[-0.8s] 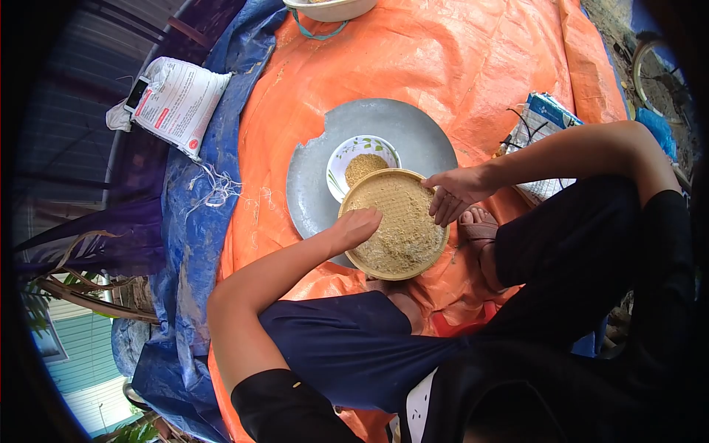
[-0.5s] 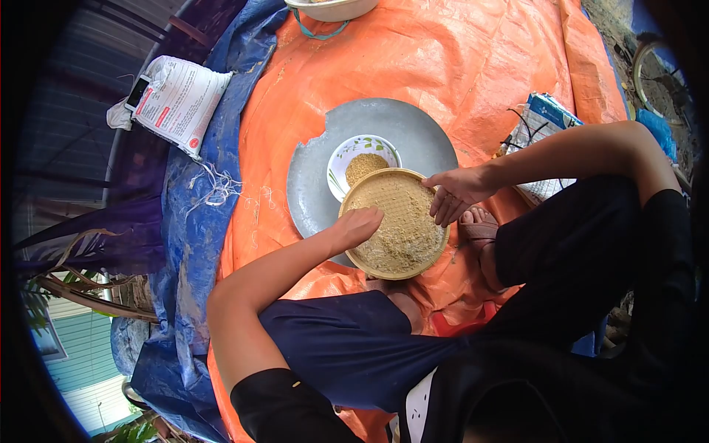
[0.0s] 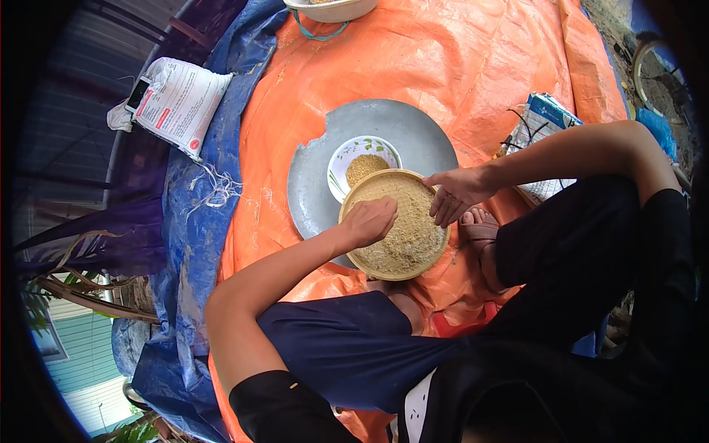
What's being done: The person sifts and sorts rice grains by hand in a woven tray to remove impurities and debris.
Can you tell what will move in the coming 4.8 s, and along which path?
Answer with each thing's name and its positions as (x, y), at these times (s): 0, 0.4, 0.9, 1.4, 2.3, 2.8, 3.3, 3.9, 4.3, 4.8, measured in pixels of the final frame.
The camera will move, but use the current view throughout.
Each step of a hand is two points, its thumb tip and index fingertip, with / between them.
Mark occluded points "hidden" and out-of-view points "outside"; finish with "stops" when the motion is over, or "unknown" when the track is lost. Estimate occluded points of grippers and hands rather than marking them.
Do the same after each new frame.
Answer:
left hand: (395, 215)/(389, 212) (433, 207)/(424, 202) (379, 237)/(384, 229) (383, 241)/(388, 233) (380, 239)/(381, 235) (379, 224)/(381, 219) (390, 203)/(392, 196) (423, 192)/(419, 187) (383, 238)/(391, 216) (382, 244)/(386, 237)

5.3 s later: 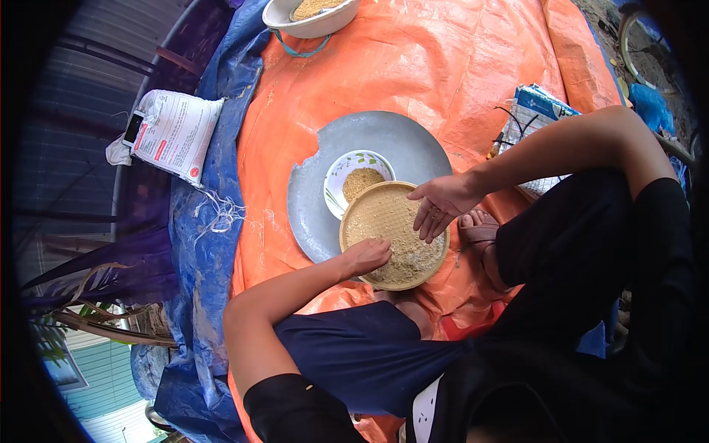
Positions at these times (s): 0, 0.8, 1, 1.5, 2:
left hand: (382, 256)/(381, 253) (374, 251)/(372, 244) (366, 249)/(363, 244) (373, 236)/(371, 230) (408, 220)/(403, 217)

